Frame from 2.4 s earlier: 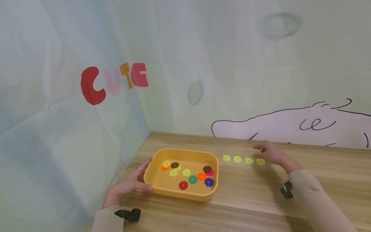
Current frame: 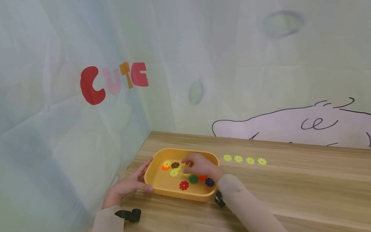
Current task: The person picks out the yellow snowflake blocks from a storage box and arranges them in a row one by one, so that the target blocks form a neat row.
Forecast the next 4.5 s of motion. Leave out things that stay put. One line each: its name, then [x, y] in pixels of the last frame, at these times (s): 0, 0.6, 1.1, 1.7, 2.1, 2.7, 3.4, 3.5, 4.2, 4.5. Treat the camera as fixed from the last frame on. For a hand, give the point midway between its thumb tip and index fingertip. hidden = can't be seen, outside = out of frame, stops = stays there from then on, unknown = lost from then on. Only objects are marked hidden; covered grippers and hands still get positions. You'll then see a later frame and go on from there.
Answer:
yellow snowflake block: [187, 173] [186, 172] [186, 172] [187, 172] [187, 173] [188, 165] [223, 151] [229, 150] [262, 151] [268, 154]
right hand: [176, 167] [177, 171] [178, 171] [178, 173] [179, 174] [180, 166] [214, 152] [220, 151] [251, 150] [258, 153]

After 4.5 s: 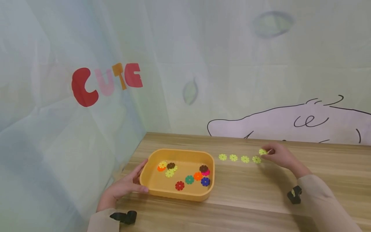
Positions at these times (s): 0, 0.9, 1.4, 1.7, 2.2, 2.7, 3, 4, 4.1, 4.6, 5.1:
yellow snowflake block: [263, 152] [266, 159] stops
right hand: [253, 152] [258, 160] [258, 160] [258, 160] [257, 154] [240, 143] [225, 141] [167, 136] [165, 137] [159, 147] [158, 160]

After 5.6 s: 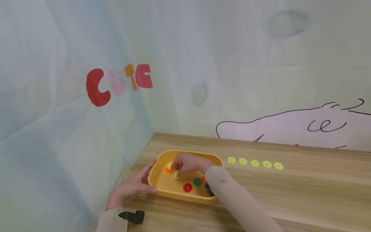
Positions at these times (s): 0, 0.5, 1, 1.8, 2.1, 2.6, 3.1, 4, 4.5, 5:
yellow snowflake block: [176, 175] [176, 175] [176, 175] [177, 176] [177, 176] [176, 176] [174, 166] [208, 140] [256, 143] [285, 155]
right hand: [168, 172] [170, 174] [170, 174] [171, 176] [171, 176] [170, 176] [167, 166] [201, 142] [247, 144] [273, 155]

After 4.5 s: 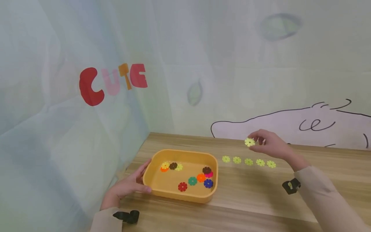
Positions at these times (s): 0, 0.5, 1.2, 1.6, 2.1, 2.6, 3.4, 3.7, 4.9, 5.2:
yellow snowflake block: [250, 142] [277, 154] [283, 164] stops
right hand: [241, 143] [266, 154] [274, 164] [274, 164] [274, 165] [274, 164] [238, 135] [218, 131] [174, 131] [170, 139]

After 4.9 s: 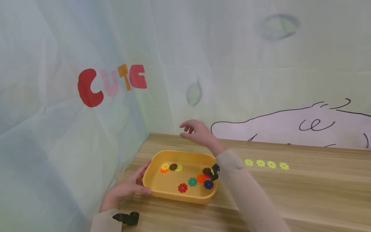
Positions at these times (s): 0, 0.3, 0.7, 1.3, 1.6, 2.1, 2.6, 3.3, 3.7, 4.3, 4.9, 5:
yellow snowflake block: [179, 168] [179, 168] [179, 168] [179, 168] [178, 169] [177, 170] [177, 172] [176, 175] stops
right hand: [174, 132] [169, 139] [167, 148] [166, 161] [167, 165] [167, 167] [169, 171] [170, 175] stops

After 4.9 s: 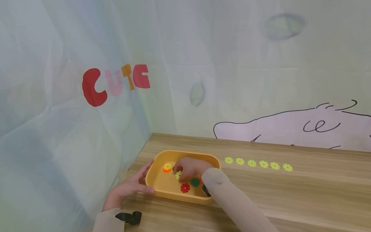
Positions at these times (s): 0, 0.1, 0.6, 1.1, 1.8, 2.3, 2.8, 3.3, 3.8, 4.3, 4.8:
yellow snowflake block: [179, 175] [178, 175] [177, 174] [175, 165] [180, 152] [215, 146] [260, 151] [285, 155] [296, 160] [300, 165] [300, 167]
right hand: [171, 177] [171, 177] [170, 175] [166, 166] [171, 153] [205, 147] [248, 152] [272, 155] [283, 160] [288, 163] [288, 166]

